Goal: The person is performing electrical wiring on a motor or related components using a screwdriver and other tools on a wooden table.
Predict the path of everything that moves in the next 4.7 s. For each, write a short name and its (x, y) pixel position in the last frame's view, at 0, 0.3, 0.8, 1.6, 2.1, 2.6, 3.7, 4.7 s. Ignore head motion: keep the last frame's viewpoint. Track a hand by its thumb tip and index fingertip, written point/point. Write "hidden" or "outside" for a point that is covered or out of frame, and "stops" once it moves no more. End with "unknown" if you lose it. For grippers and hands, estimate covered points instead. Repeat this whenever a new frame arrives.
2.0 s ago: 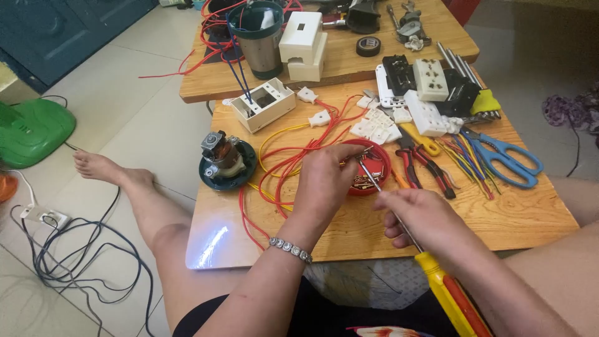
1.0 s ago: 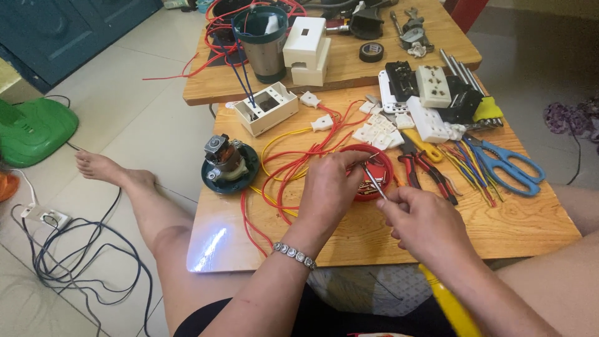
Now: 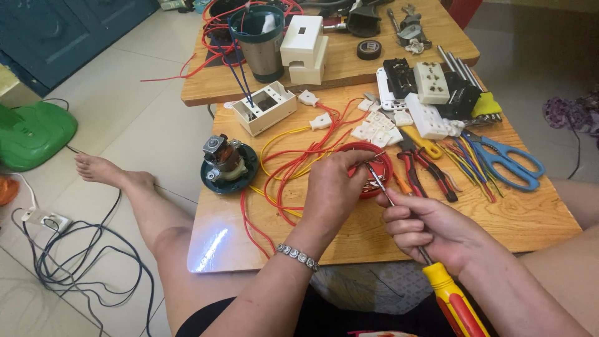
large yellow and red screwdriver: (438, 277) (449, 270) (452, 270) (431, 266) (422, 254) (412, 245) (413, 243) (392, 232)
white two-pin plug: (320, 122) (320, 122) (320, 122) (320, 122) (320, 122) (312, 104) (340, 168) (318, 150)
yellow wire: (261, 161) (261, 161) (261, 161) (261, 161) (261, 161) (320, 162) (330, 191) (319, 200)
red wire: (280, 172) (279, 171) (280, 189) (287, 243) (282, 231) (304, 255) stops
left hand: (362, 171)/(377, 157) (348, 172)/(355, 160) (364, 183)/(368, 169) (331, 218)/(313, 188) (331, 183)/(317, 177) (288, 127)/(282, 115) (330, 162)/(323, 159) (309, 157)/(321, 157)
right hand: (392, 189)/(388, 200) (406, 183)/(394, 196) (415, 189)/(397, 201) (390, 212)/(373, 197) (400, 189)/(384, 179) (393, 207)/(372, 188) (398, 211)/(378, 203) (376, 233)/(364, 214)

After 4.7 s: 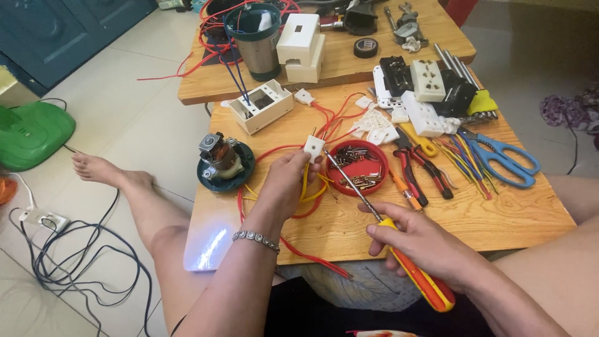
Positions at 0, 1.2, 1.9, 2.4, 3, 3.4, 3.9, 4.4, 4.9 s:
large yellow and red screwdriver: (388, 227) (388, 235) (391, 215) (389, 248) (402, 246) (406, 258) (408, 260) (414, 262) (408, 257)
white two-pin plug: (314, 146) (318, 144) (321, 132) (325, 147) (337, 151) (344, 152) (345, 156) (352, 155) (340, 157)
yellow wire: (314, 195) (314, 195) (317, 194) (321, 194) (260, 198) stops
left hand: (306, 155)/(317, 154) (310, 153)/(315, 144) (314, 145)/(314, 132) (317, 155)/(317, 146) (329, 157)/(328, 149) (334, 160)/(338, 150) (336, 164)/(341, 157) (341, 163)/(342, 155) (330, 163)/(333, 158)
right hand: (373, 228)/(360, 211) (379, 212)/(352, 210) (395, 192)/(353, 191) (372, 219)/(355, 215) (385, 226)/(377, 235) (386, 216)/(368, 231) (375, 208)/(368, 217) (371, 202)/(366, 210) (412, 283)/(400, 266)

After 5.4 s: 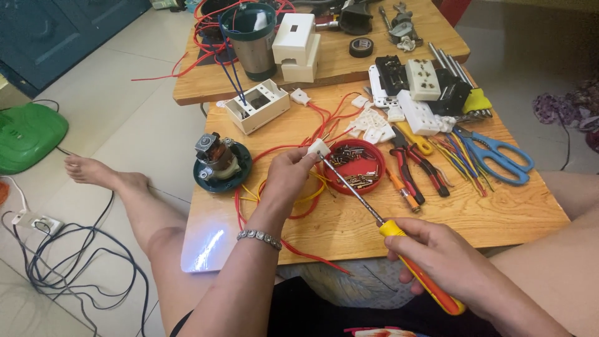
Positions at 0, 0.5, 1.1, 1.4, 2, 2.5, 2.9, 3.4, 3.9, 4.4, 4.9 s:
large yellow and red screwdriver: (392, 231) (388, 232) (392, 235) (394, 236) (397, 233) (404, 242) (408, 242) (419, 256) (414, 256) (408, 256) (407, 258)
white two-pin plug: (318, 149) (319, 149) (323, 151) (325, 148) (323, 147) (333, 153) (337, 152) (344, 156) stops
left hand: (312, 156)/(315, 154) (313, 158)/(309, 151) (318, 158)/(317, 152) (320, 156)/(315, 150) (319, 156)/(319, 151) (327, 161)/(325, 152) (332, 162)/(328, 151) (338, 165)/(336, 156) (341, 160)/(339, 150) stops
right hand: (393, 242)/(379, 241) (401, 227)/(385, 242) (408, 228)/(376, 246) (389, 246)/(384, 250) (410, 237)/(397, 236) (395, 255)/(390, 244) (398, 252)/(388, 227) (398, 238)/(391, 242) (392, 234)/(395, 234) (381, 224)/(379, 227) (375, 207)/(368, 221)

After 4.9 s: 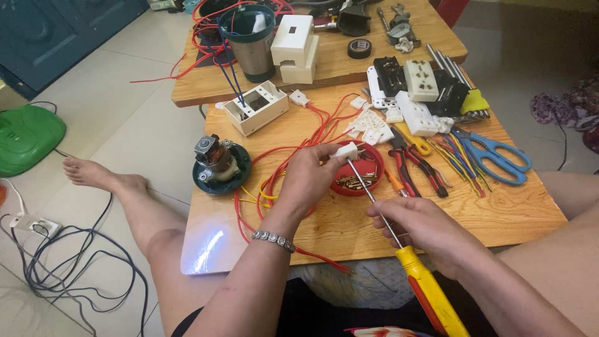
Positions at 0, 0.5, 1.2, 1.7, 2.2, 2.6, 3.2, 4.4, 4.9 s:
large yellow and red screwdriver: (409, 258) (410, 260) (413, 261) (413, 262) (414, 262) (419, 263) (426, 261) (441, 263) (432, 258)
white two-pin plug: (346, 152) (348, 154) (350, 154) (350, 156) (351, 157) (349, 159) (336, 149) (336, 156) (332, 151)
small orange screwdriver: (397, 185) (397, 185) (397, 185) (397, 185) (397, 185) (397, 185) (397, 185) (397, 185) (366, 177)
left hand: (342, 162)/(339, 151) (344, 164)/(343, 153) (345, 165)/(346, 154) (344, 165)/(345, 155) (346, 166)/(346, 155) (343, 172)/(349, 155) (331, 155)/(331, 149) (329, 158)/(328, 160) (325, 157)/(325, 155)
right hand: (376, 207)/(370, 221) (374, 205)/(370, 208) (369, 196)/(362, 201) (365, 192)/(365, 195) (362, 186)/(364, 191) (363, 196)/(368, 195) (380, 186)/(382, 190) (397, 195)/(411, 193) (369, 193)/(371, 180)

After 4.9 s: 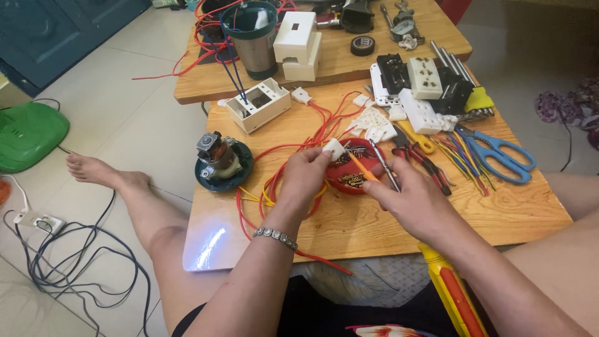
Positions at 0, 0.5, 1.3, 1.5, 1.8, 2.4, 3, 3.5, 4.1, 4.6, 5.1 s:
large yellow and red screwdriver: (432, 256) (431, 254) (431, 253) (438, 254) (450, 250) (452, 247) (435, 249) (417, 242) (416, 247) (426, 235) (414, 194)
white two-pin plug: (333, 149) (342, 152) (349, 157) (344, 157) (351, 165) (347, 158) (347, 157) (364, 168) (359, 161) (339, 152) (345, 153)
white plug cover: hidden hidden hidden hidden hidden hidden hidden (364, 170) (357, 178) (400, 167) (397, 128)
small orange screwdriver: (368, 174) (363, 175) (366, 175) (369, 176) (391, 170) (407, 170) (391, 192) stops
left hand: (326, 154)/(326, 153) (337, 158)/(338, 154) (346, 163)/(348, 157) (342, 164)/(342, 159) (346, 169)/(343, 168) (345, 162)/(342, 158) (351, 167)/(346, 145) (366, 181)/(364, 158) (352, 162)/(354, 157) (327, 150)/(332, 153) (334, 151)/(337, 153)
right hand: (370, 190)/(372, 177) (366, 189)/(368, 183) (369, 184)/(369, 183) (376, 183)/(377, 177) (397, 175)/(396, 172) (405, 177)/(405, 174) (383, 182)/(390, 176) (371, 173)/(373, 166) (370, 181)/(372, 173) (402, 170)/(412, 163) (392, 133)/(411, 123)

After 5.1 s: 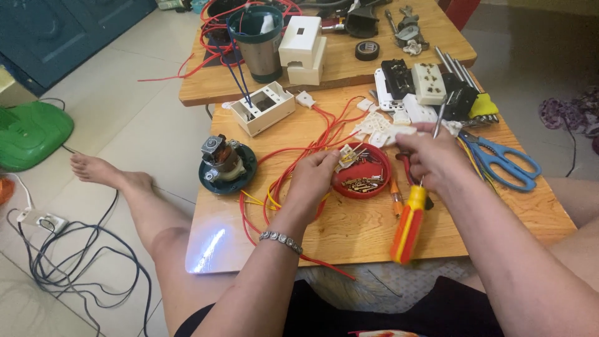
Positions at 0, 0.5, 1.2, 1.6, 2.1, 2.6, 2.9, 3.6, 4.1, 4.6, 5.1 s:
large yellow and red screwdriver: (417, 198) (412, 210) (399, 217) (399, 217) (441, 197) (469, 179) (454, 173) stops
white two-pin plug: (347, 156) (351, 152) (353, 155) (348, 151) (330, 151) (326, 156) (325, 157) (327, 152) (334, 149) (332, 156) (323, 167)
white plug cover: (401, 132) (392, 117) stops
small orange screwdriver: (395, 193) (395, 193) (395, 193) (395, 193) (395, 193) (395, 193) (376, 186) (341, 174) (344, 169) (363, 170) (377, 172)
left hand: (337, 154)/(340, 156) (340, 152)/(345, 154) (344, 152)/(346, 151) (339, 151)/(345, 153) (333, 146)/(336, 154) (318, 142)/(326, 148) (315, 144)/(319, 147) (315, 135)/(323, 133) (324, 138)/(330, 134) (326, 145)/(325, 145) (318, 148)/(319, 148)
right hand: (395, 136)/(414, 127) (368, 154)/(369, 150) (363, 162)/(360, 154) (360, 158)/(358, 153) (412, 139)/(418, 124) (403, 154)/(400, 152) (391, 190)/(403, 180) (356, 187)/(340, 170) (359, 180)/(341, 154) (353, 188)/(334, 160) (392, 183)/(376, 168)

